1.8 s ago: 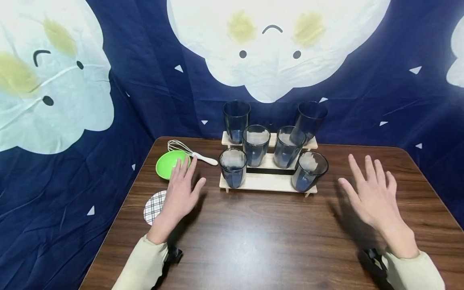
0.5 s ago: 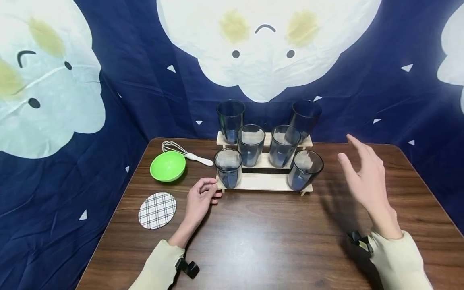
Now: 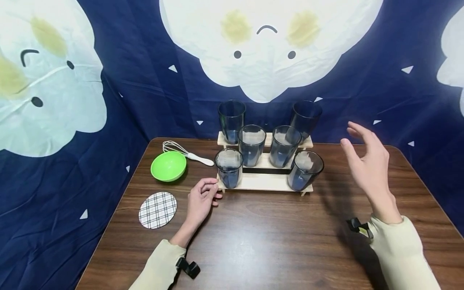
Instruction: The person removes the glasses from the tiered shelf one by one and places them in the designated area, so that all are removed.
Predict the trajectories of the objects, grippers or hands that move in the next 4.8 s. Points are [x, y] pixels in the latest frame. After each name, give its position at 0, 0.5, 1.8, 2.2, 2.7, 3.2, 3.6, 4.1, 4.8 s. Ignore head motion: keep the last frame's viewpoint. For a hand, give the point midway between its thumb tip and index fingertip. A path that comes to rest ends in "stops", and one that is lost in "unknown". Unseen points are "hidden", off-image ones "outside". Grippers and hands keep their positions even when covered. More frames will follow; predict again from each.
smoky gray drinking glass: [304, 121] [304, 121] [304, 121] [304, 121] [303, 121] [304, 120] [305, 120] [313, 119] [328, 120]
right hand: [342, 131] [326, 118] [304, 108] [302, 111] [302, 110] [301, 111] [303, 110] [309, 107] [327, 107]

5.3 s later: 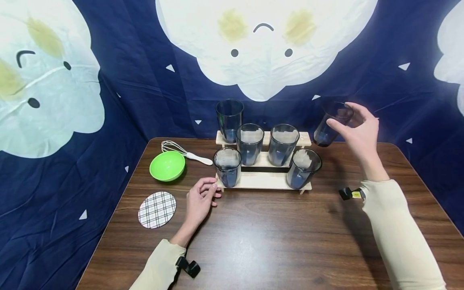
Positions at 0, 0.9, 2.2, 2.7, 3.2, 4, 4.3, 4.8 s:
smoky gray drinking glass: [332, 124] [332, 137] [330, 147] stops
right hand: [332, 112] [333, 126] [329, 138] [327, 140] [329, 139] [335, 133] [334, 129] [332, 124]

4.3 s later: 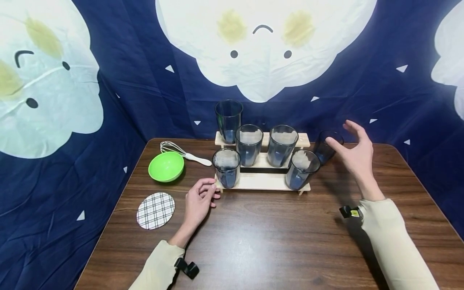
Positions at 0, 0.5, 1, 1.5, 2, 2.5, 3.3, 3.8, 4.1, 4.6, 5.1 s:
right hand: [332, 130] [331, 125] [322, 126] [314, 126] [302, 130] [289, 132] [279, 134] stops

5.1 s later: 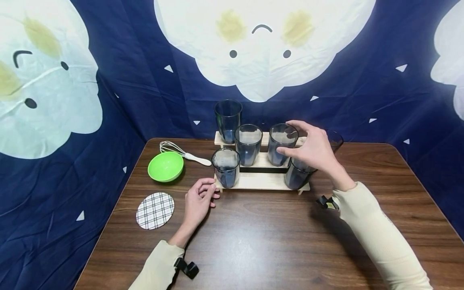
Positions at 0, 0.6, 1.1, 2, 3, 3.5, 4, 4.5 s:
smoky gray drinking glass: [281, 144] [286, 137] [287, 131] [293, 127] [318, 128] [333, 132] [346, 137] [354, 139]
right hand: [276, 136] [281, 126] [282, 118] [288, 112] [317, 113] [334, 119] [348, 124] [356, 127]

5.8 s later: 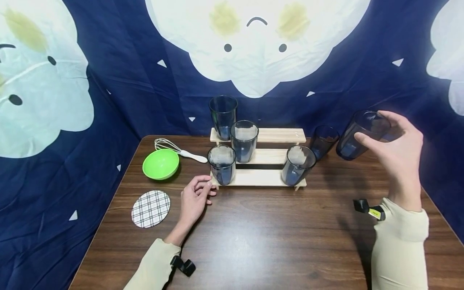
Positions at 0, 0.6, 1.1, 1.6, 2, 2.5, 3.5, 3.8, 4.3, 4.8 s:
smoky gray drinking glass: [361, 135] [368, 136] [367, 138] [362, 142] [355, 144] [350, 146] [348, 146] [352, 145] stops
right hand: [364, 124] [369, 126] [366, 129] [361, 133] [356, 135] [351, 137] [350, 137] [351, 137] [359, 131] [356, 125]

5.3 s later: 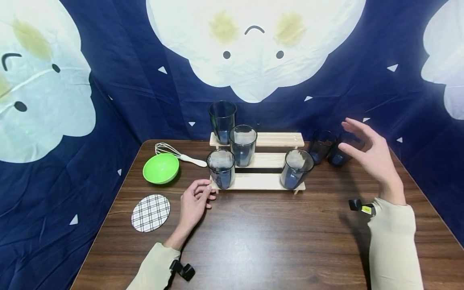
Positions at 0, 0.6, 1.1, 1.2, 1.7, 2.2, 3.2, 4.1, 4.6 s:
smoky gray drinking glass: [297, 170] [297, 170] [297, 170] [297, 170] [297, 170] [297, 169] [297, 170] [318, 166] [336, 162]
right hand: [338, 133] [317, 145] [302, 157] [300, 159] [290, 164] [290, 163] [290, 164] [314, 161] [333, 157]

